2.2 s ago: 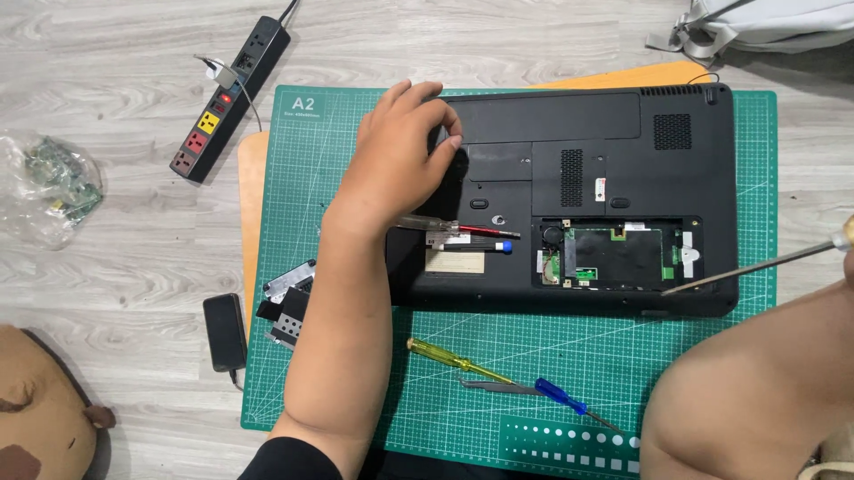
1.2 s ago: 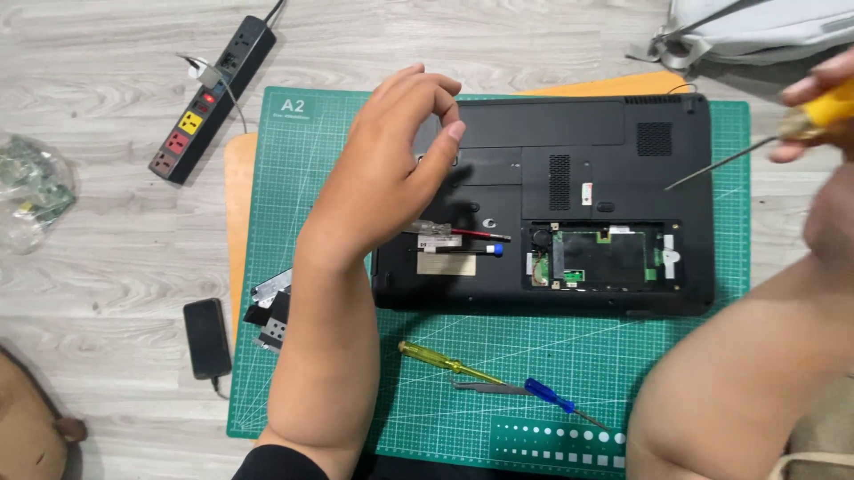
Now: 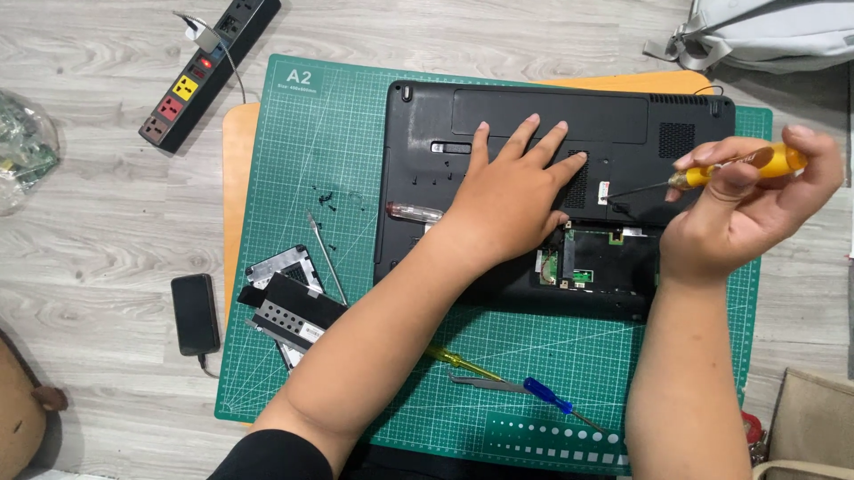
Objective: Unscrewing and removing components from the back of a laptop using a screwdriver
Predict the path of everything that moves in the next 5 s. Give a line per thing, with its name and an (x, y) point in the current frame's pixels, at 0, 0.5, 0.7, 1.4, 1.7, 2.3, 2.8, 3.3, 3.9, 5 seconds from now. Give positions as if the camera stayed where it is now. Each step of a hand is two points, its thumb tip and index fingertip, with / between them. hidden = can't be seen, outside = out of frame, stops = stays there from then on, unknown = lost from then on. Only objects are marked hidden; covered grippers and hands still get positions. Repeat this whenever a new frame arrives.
yellow-orange handled screwdriver: (694, 176) (656, 176) (642, 166) (650, 159) (663, 171) (629, 172) (649, 176) (660, 165) stops
left hand: (563, 218)/(581, 155) (565, 217)/(582, 154) (578, 211)/(596, 148) (661, 186)/(669, 157) (656, 190)/(668, 183) (661, 174)/(602, 170) (640, 192)/(661, 176) (646, 179)/(675, 138) (647, 179)/(669, 140) (646, 184)/(672, 148)
right hand: (750, 160)/(782, 137) (696, 150)/(708, 139) (674, 149)/(668, 126) (675, 143)/(657, 98) (681, 158)/(667, 154) (662, 151)/(656, 130) (699, 163)/(668, 149) (717, 147)/(690, 123) (698, 149)/(691, 116) (692, 141)/(700, 125)

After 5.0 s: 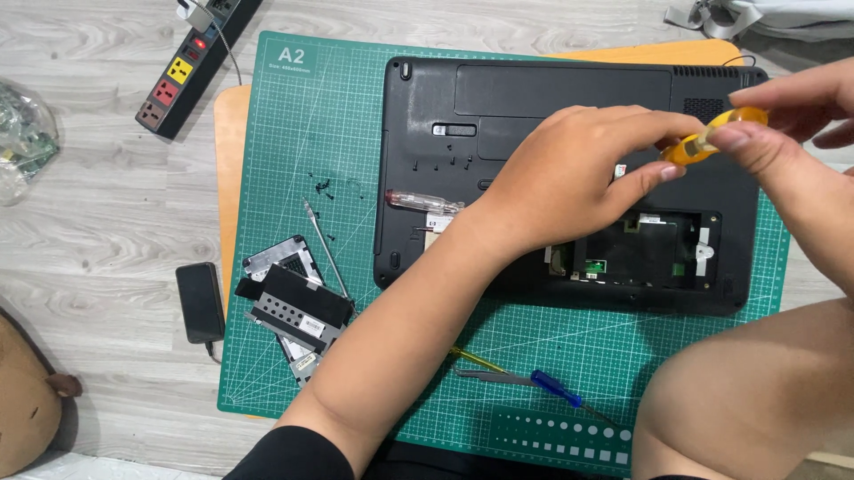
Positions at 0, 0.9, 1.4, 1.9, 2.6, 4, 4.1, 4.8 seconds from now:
left hand: (671, 171)/(703, 130) (670, 176)/(688, 137) (669, 175)/(686, 136) (670, 175)/(684, 140) (667, 176)/(683, 132) (664, 173)/(682, 133) (665, 176)/(680, 137) (673, 180)/(686, 145)
right hand: (722, 121)/(732, 102) (729, 125)/(725, 94) (734, 121)/(738, 93) (721, 119)/(726, 91) (735, 113)/(735, 83) (731, 114)/(736, 83) (729, 122)/(726, 84) (753, 131)/(731, 101)

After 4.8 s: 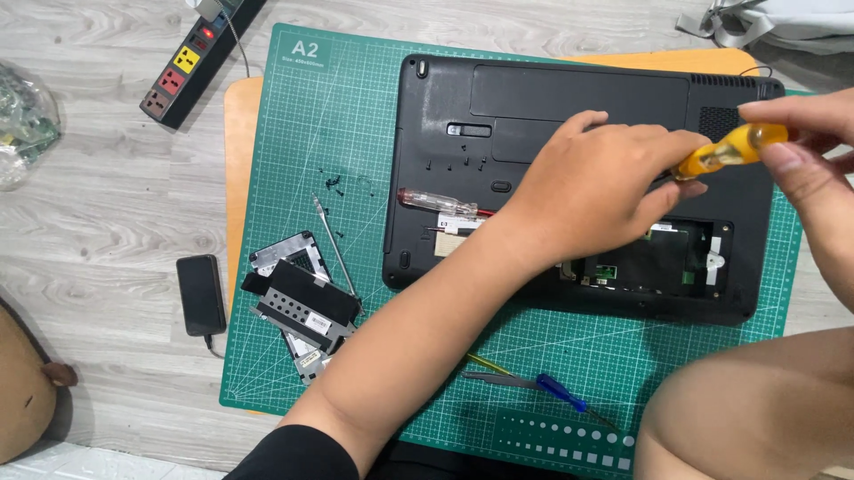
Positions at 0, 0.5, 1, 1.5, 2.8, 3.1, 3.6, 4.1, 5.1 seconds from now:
yellow-orange handled screwdriver: (698, 163) (711, 169) (710, 171) (716, 167) (710, 163) (702, 166) (705, 167) (703, 168) (696, 176)
left hand: (689, 188)/(703, 153) (709, 197)/(720, 152) (713, 194)/(721, 160) (699, 187)/(715, 148) (699, 187)/(710, 148) (697, 190)/(709, 144) (700, 193)/(709, 151) (700, 195)/(711, 154) (701, 200)/(714, 161)
right hand: (771, 140)/(749, 110) (760, 154)/(759, 128) (753, 149)/(763, 131) (768, 150)/(751, 116) (768, 135)/(777, 112) (771, 147)/(749, 124) (773, 152)/(756, 123) (747, 148)/(761, 125) (753, 169)/(734, 145)

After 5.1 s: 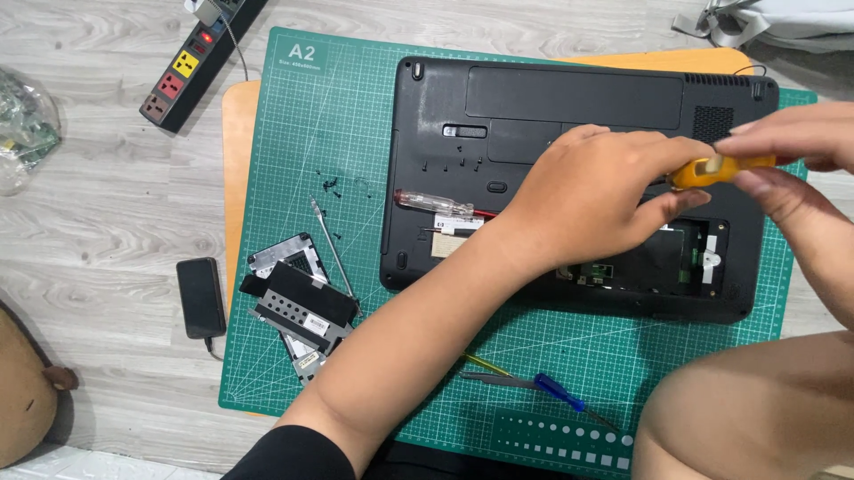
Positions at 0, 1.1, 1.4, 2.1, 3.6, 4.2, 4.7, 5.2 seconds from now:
left hand: (696, 199)/(709, 160) (697, 196)/(702, 153) stops
right hand: (747, 167)/(729, 144) (765, 157)/(726, 138) (741, 154)/(731, 135) (749, 138)/(763, 110) (729, 144)/(744, 124) (744, 151)/(760, 102) (773, 142)/(739, 122) (774, 142)/(719, 138)

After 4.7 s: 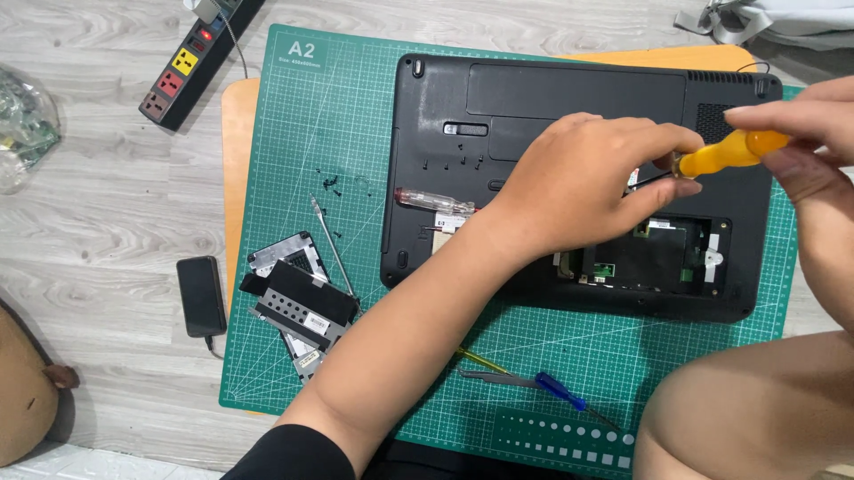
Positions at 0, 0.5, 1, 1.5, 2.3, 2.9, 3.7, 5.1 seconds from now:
right hand: (776, 138)/(741, 118) (776, 138)/(720, 134) (723, 156)/(741, 127) (754, 153)/(742, 110) (767, 154)/(720, 123) (747, 154)/(715, 137) (722, 155)/(711, 119) (776, 139)/(738, 121)

